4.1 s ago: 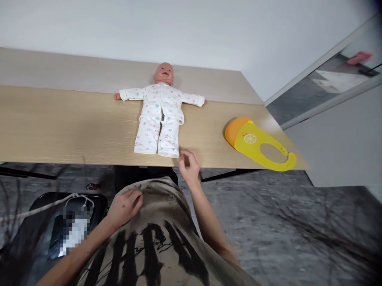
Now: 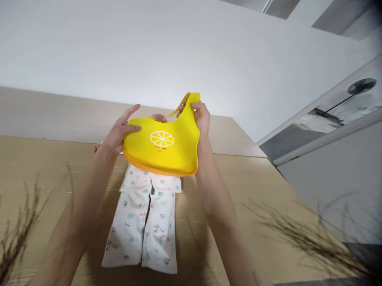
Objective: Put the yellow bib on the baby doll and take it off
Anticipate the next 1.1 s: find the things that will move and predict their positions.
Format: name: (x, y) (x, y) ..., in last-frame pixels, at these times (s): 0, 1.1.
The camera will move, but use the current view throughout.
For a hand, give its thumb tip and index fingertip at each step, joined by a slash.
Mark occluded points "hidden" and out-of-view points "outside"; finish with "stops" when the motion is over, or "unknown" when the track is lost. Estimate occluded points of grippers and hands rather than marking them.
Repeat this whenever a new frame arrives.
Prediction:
yellow bib with orange pocket: (162, 143) (154, 146)
left hand: (143, 127)/(140, 108) (141, 127)/(141, 127)
right hand: (190, 100)/(187, 101) (174, 128)/(172, 128)

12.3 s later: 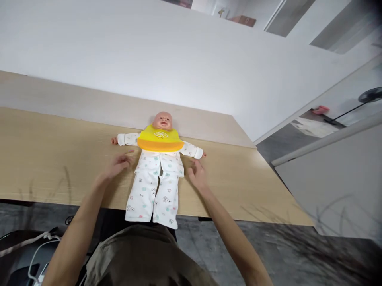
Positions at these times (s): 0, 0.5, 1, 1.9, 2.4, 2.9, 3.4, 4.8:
left hand: (130, 164)/(134, 152) (134, 168)/(137, 161) (135, 169)/(138, 165) (137, 179)/(135, 173) (136, 191)/(138, 177) (146, 234)/(153, 231) (153, 222)/(160, 212) (146, 149)/(146, 143)
right hand: (190, 168)/(187, 161) (180, 172)/(178, 164) (181, 172)/(181, 166) (181, 173)/(179, 167) (181, 174)/(179, 169) (181, 172)/(180, 169) (181, 171)/(179, 167) (196, 156)/(197, 153)

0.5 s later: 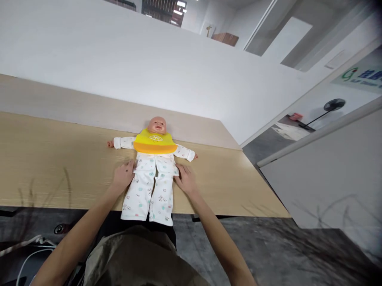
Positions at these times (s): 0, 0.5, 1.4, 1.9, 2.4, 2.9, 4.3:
left hand: (131, 172)/(134, 165) (132, 172)/(134, 169) (134, 181)/(132, 176) (134, 193)/(135, 180) (143, 236)/(150, 232) (150, 224)/(156, 214) (144, 152)/(143, 147)
right hand: (175, 175)/(173, 167) (176, 174)/(176, 169) (176, 175)/(174, 170) (176, 176)/(174, 172) (176, 175)/(175, 171) (176, 174)/(174, 170) (190, 160)/(191, 157)

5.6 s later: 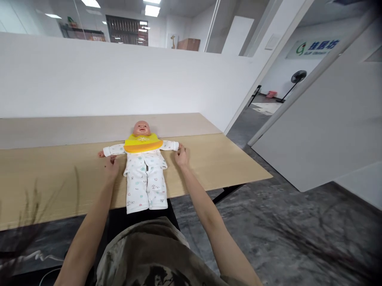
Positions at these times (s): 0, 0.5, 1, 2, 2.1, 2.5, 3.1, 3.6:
left hand: (116, 159)/(117, 155) (116, 163)/(119, 163) (116, 163)/(119, 162) (117, 163)/(119, 162) (117, 163)/(119, 162) (120, 167)/(122, 163) (126, 169)/(128, 169) (126, 171)/(126, 169)
right hand: (177, 153)/(178, 146) (177, 154)/(176, 153) stops

